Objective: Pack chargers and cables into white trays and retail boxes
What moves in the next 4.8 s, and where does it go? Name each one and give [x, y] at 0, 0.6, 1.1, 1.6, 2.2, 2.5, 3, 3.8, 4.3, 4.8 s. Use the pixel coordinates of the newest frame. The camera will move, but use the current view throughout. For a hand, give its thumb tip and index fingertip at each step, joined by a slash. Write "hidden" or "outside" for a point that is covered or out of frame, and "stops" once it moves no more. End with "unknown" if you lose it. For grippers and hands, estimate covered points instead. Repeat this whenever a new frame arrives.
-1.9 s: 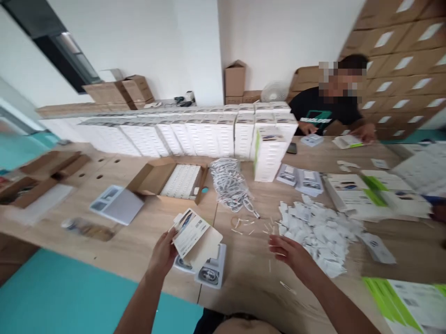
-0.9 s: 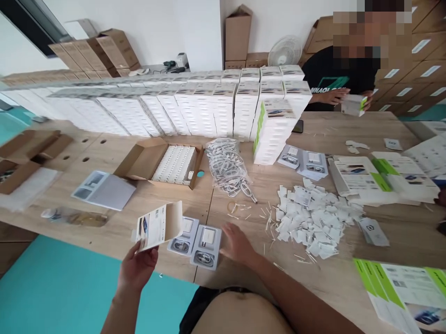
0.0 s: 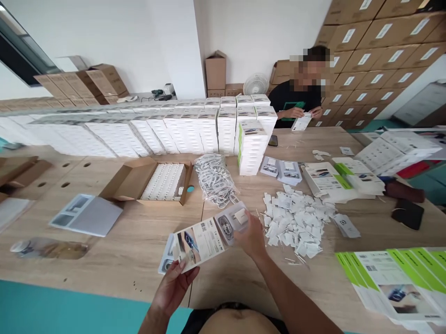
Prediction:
printed retail box: [199, 244] [219, 225] [225, 259] [213, 268] [215, 277] [215, 276] [215, 275] [264, 244] [390, 270] [403, 278]
left hand: [185, 262]/[183, 257] [196, 253]/[203, 233] [210, 228]/[211, 219] [208, 230]/[215, 221] [215, 241]/[219, 214] [217, 241]/[225, 224] [214, 238]/[220, 226] [256, 228]/[249, 219] [380, 258]/[361, 241] [379, 267]/[380, 248]
right hand: [237, 230]/[244, 211] [237, 228]/[252, 203] [247, 232]/[239, 222] [242, 229]/[237, 224] [233, 239]/[236, 244] [234, 237]/[238, 245] [234, 237]/[234, 244] [288, 249]/[290, 231] [412, 322]/[431, 308] [405, 310]/outside

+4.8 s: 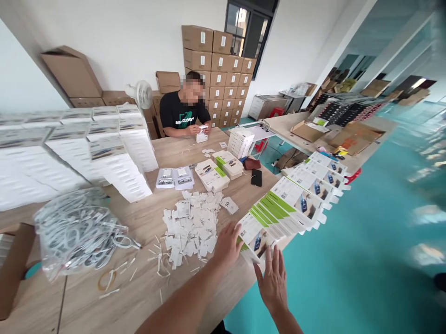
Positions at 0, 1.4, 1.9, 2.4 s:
printed retail box: [255, 238] [239, 241] stops
right hand: [258, 264]/[270, 247] [204, 191]/[207, 183] unknown

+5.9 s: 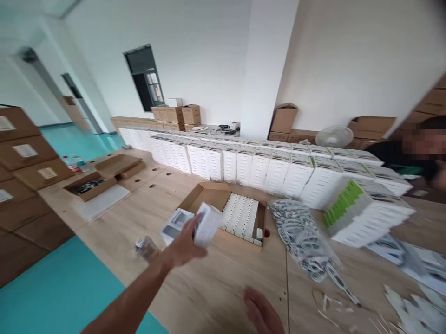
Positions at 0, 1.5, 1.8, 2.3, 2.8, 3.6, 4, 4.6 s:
small stack of white trays: [207, 225] [254, 293] outside outside outside outside outside outside
left hand: [202, 252]/[198, 215] [265, 312]/[261, 291] outside/[311, 332] outside/[322, 328] unknown
right hand: [240, 289]/[237, 280] outside outside outside outside outside outside outside

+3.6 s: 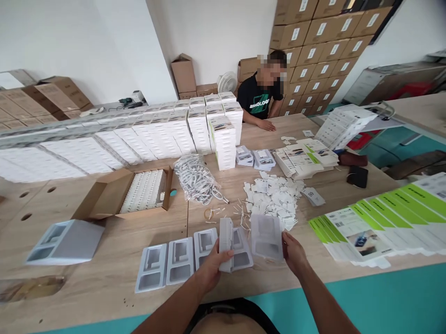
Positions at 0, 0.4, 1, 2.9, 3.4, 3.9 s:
small stack of white trays: [226, 243] [243, 245] [242, 243] hidden hidden hidden
white plastic tray: [266, 236] [256, 237] stops
left hand: [233, 253]/[229, 233] [250, 254]/[235, 230] [249, 247]/[242, 229] [114, 280]/[105, 266] [87, 288]/[80, 283] unknown
right hand: [278, 233]/[276, 233] [251, 243]/[248, 244] [303, 234]/[301, 236] unknown

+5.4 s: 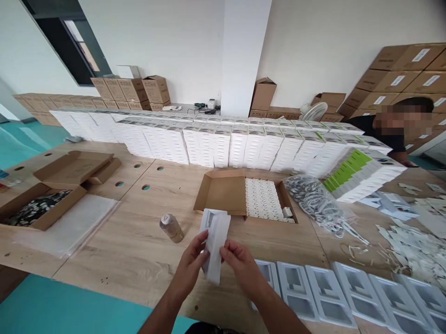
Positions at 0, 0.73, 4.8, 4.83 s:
white plastic tray: [211, 249] [209, 271] stops
few nested white trays: [219, 243] [214, 229] [213, 220] [213, 220]
handful of white chargers: hidden hidden [282, 200] [276, 209]
left hand: [207, 252]/[208, 232] [207, 271]/[199, 252] [244, 239]/[248, 242] [244, 236]/[252, 239]
right hand: [222, 249]/[219, 260] [217, 244]/[216, 249] [278, 210]/[285, 190] [275, 219]/[280, 197]

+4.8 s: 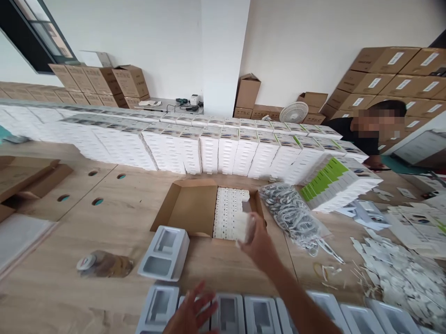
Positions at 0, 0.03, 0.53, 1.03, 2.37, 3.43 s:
handful of white chargers: [245, 228] [236, 241] outside outside outside [233, 328]
white charger: hidden hidden outside [156, 312] stops
white charger: hidden hidden hidden hidden [188, 331] [194, 323]
left hand: [190, 288]/[201, 286] [189, 285]/[204, 282] outside outside [175, 333]/outside outside/[249, 325]
right hand: [240, 241]/[249, 215] [234, 255]/[242, 225] outside [154, 323]/[150, 315] outside outside/[256, 330]

